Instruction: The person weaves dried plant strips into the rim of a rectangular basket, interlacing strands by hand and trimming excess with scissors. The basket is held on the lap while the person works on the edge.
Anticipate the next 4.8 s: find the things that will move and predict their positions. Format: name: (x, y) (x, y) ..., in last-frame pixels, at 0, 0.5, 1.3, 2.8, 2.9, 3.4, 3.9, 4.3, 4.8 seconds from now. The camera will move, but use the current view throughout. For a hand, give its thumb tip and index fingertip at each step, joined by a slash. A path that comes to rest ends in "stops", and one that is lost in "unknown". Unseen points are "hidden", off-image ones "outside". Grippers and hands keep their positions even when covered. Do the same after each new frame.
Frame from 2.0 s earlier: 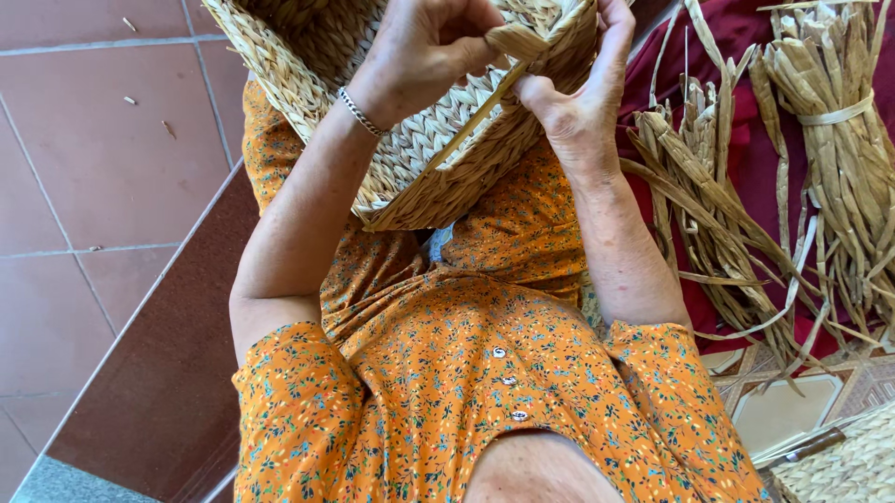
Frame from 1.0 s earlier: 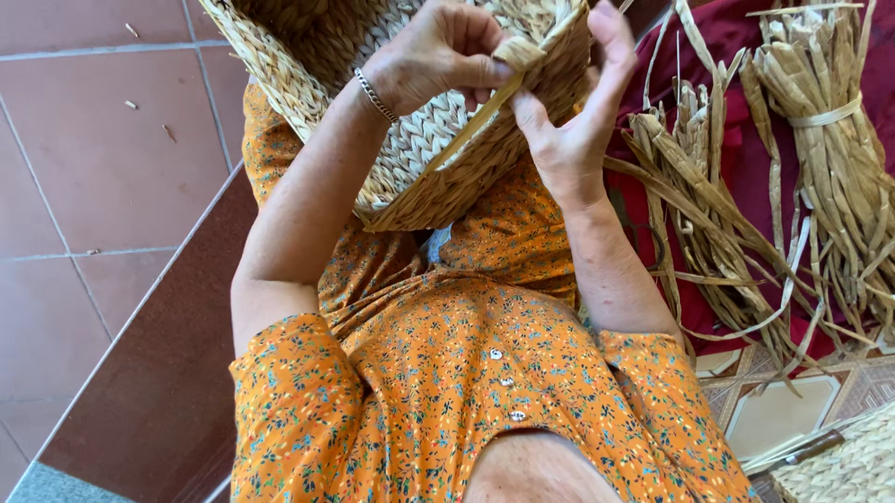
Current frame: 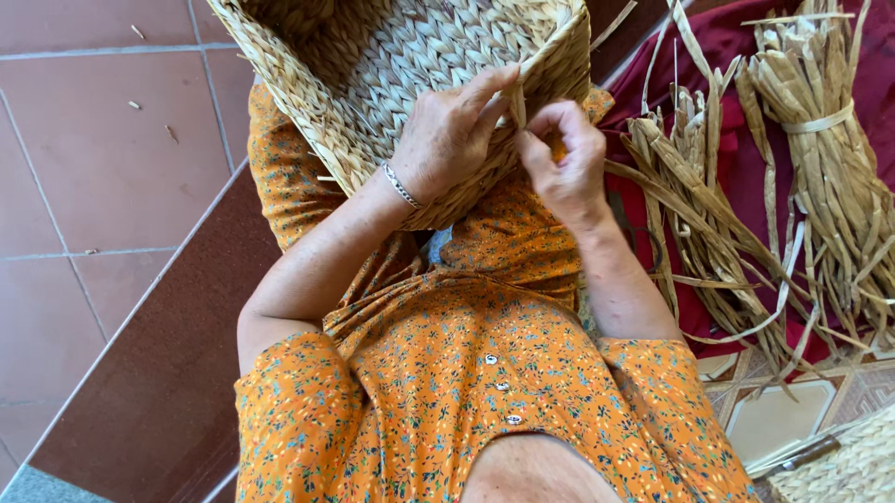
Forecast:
rectangular woven basket: (413, 87) (410, 86) (408, 88) (455, 62) (460, 64) (441, 66) stops
long dried plant strip: hidden hidden hidden hidden hidden (579, 86) (540, 102) (438, 60) (430, 76)
left hand: (505, 101)/(515, 67) (497, 113)/(497, 72) (485, 75)/(485, 91) (453, 86)/(443, 94) (456, 87)/(443, 86) (460, 82)/(471, 70) (493, 74)/(498, 63) outside outside
right hand: (532, 129)/(539, 127) (509, 114)/(521, 124) (555, 83)/(598, 35) (671, 156)/(676, 152) (670, 150)/(676, 151) (593, 101)/(601, 85) (546, 103)/(556, 88) (591, 115)/(594, 113) (660, 148)/(656, 161)

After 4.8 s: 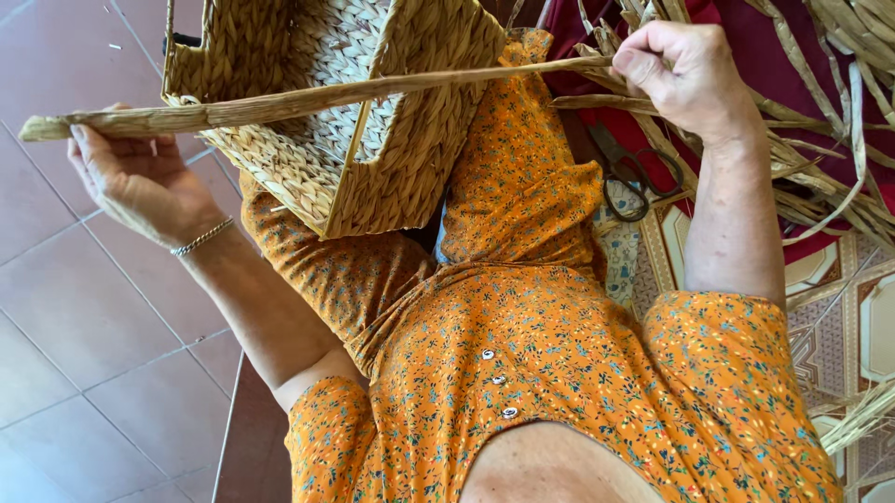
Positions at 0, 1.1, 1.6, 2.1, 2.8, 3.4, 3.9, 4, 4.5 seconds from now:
dark metal scissors: (625, 170) (630, 166) (620, 169) (624, 175) (544, 114) (609, 151) stops
long dried plant strip: (336, 94) (506, 11) (509, 6) (504, 8) (509, 27) (409, 98) (405, 117) (400, 122) (411, 117)
left hand: (71, 130)/(76, 121) (476, 33)/(490, 29) (476, 34)/(487, 29) (469, 27)/(479, 25) (487, 43)/(493, 45) (542, 163)/(552, 146) (568, 263)/(571, 256) (559, 267)/(570, 258) (372, 139)/(376, 117)
right hand: (617, 55)/(622, 70) (629, 192)/(633, 169) (627, 187)/(639, 170) (643, 190)/(594, 161) (552, 129)/(522, 93) (615, 160)/(642, 115) (439, 140)/(426, 130) (435, 135)/(429, 127) (469, 134)/(463, 127)

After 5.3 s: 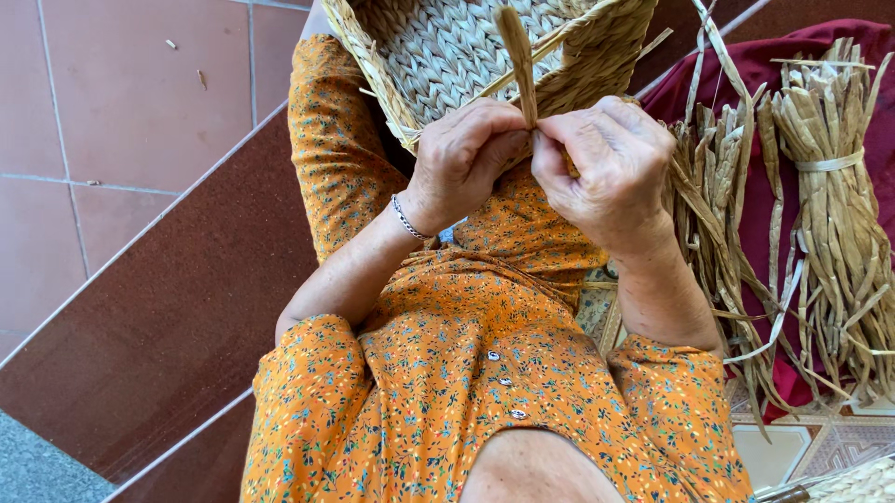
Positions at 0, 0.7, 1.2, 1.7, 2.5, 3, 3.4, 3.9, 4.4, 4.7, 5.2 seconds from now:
long dried plant strip: (527, 98) (537, 108) (534, 108) (539, 99) (328, 77) (340, 69) (359, 83) (382, 204) (607, 179) (681, 195) (685, 165)
dried plant strip offcut: hidden hidden hidden hidden (694, 110) (768, 128) (831, 155) stops
left hand: (525, 139)/(520, 121) (523, 134)/(524, 120) (519, 132)/(516, 118) (512, 129)/(511, 113) (200, 61)/(214, 55) (188, 60)/(203, 49) (252, 75)/(258, 62) (345, 189)/(350, 175) (434, 195)/(450, 189) (477, 203)/(497, 203) (543, 39)/(547, 11)
right hand: (547, 126)/(550, 126) (552, 127)/(550, 129) (538, 128)/(540, 112) (536, 125)/(539, 118) (861, 117)/(835, 113) outside (631, 170)/(599, 158) (518, 156)/(479, 168) (803, 131)/(775, 93) outside/(883, 114) outside

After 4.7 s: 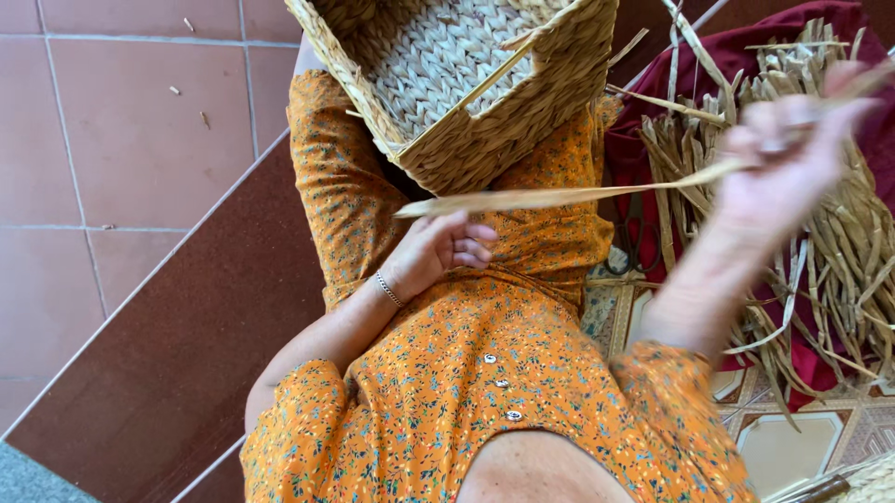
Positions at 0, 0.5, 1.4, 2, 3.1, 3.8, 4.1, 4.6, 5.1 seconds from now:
rectangular woven basket: (454, 67) (441, 72) (444, 73) (438, 73) (437, 77) (443, 76) stops
long dried plant strip: (657, 186) (655, 156) (650, 87) (647, 81) (569, 98) (529, 154) (409, 155) (439, 156) (471, 63)
left hand: (459, 212)/(479, 211) (497, 51)/(496, 25) (523, 66)/(533, 47) (525, 54)/(533, 50) (517, 73)/(511, 59) (518, 97)/(512, 48) (479, 64)/(484, 70) (470, 121)/(458, 131) (441, 50)/(444, 49)
right hand: (865, 127)/(837, 87) (867, 92)/(877, 68) (548, 59)/(554, 74) (546, 64)/(545, 76) (577, 112)/(599, 121) (509, 202)/(530, 209) (463, 205)/(467, 193) (492, 114)/(484, 92) (491, 112)/(484, 130)

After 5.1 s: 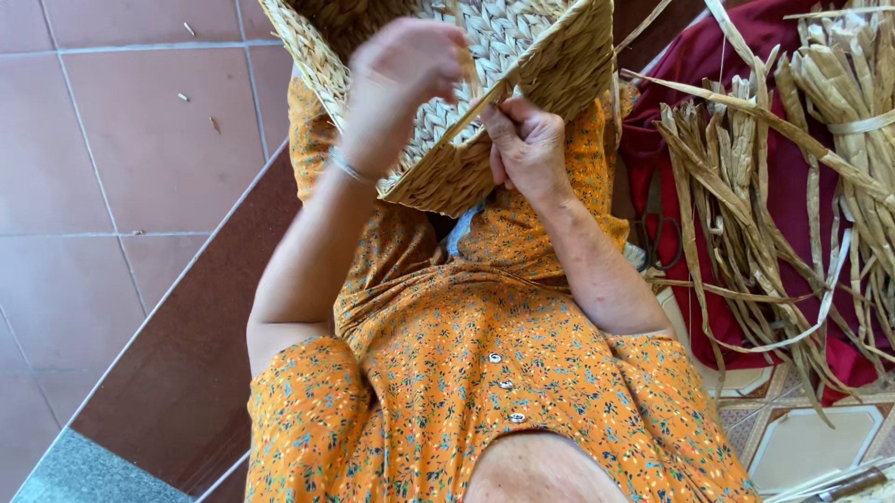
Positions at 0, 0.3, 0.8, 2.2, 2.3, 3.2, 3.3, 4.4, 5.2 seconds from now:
rectangular woven basket: (445, 77) (438, 79) (440, 81) (428, 79) (440, 102) (446, 78) stops
long dried plant strip: (466, 63) (512, 120) (502, 121) hidden hidden (502, 101) (505, 103) (447, 142) (397, 57)
left hand: (432, 53)/(436, 50) (514, 91)/(500, 68) (498, 98)/(500, 86) (513, 97)/(500, 65) (504, 87)/(492, 66) (468, 93)/(461, 97) (477, 104)/(469, 100) (480, 68)/(481, 96) (422, 59)/(406, 81)
right hand: (489, 112)/(483, 130) (488, 123)/(486, 138) (518, 126)/(513, 130) (605, 129)/(631, 114) (561, 87)/(582, 83) (499, 124)/(502, 117) (504, 122)/(511, 120) (495, 136)/(487, 140) (497, 119)/(496, 126)

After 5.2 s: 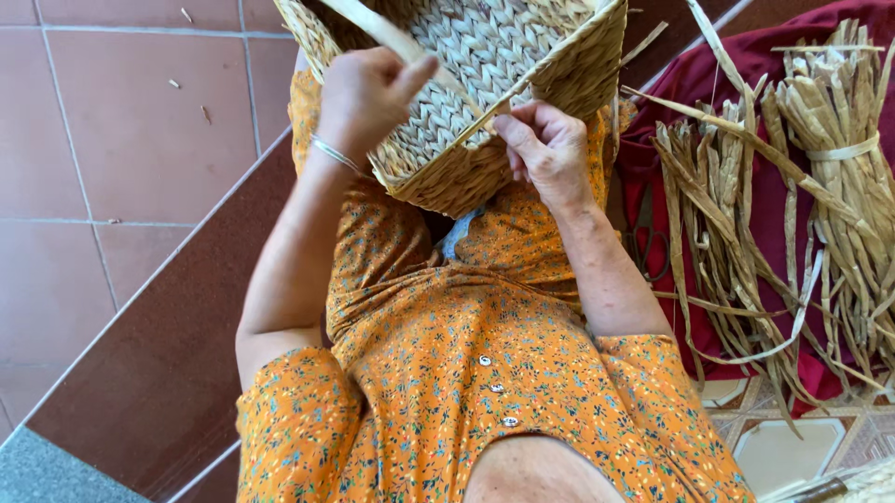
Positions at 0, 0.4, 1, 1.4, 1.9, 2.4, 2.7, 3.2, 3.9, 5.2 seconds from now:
rectangular woven basket: (454, 77) (452, 75) (455, 75) (461, 73) (460, 79) (468, 87) (462, 88) (467, 90) (469, 91) (464, 84)
long dried plant strip: (406, 49) (513, 101) (526, 140) (428, 198) (431, 165) (496, 118) (494, 125) (416, 192) (427, 76) (464, 155)
left hand: (430, 52)/(412, 74) (532, 72)/(499, 83) (494, 68)/(497, 53) (485, 108)/(484, 81) (441, 105)/(432, 98) (403, 77)/(395, 57) (473, 132)/(466, 91) (451, 94)/(449, 89) (353, 48)/(357, 41) (469, 142)/(454, 112)
right hand: (502, 119)/(501, 126) (503, 124)/(506, 121) (521, 184)/(553, 196) (428, 313)/(440, 276) (486, 123)/(469, 101) (493, 147)/(506, 143) (472, 170)/(504, 167) (436, 224)/(449, 232) (472, 121)/(472, 117) (433, 211)/(455, 221)

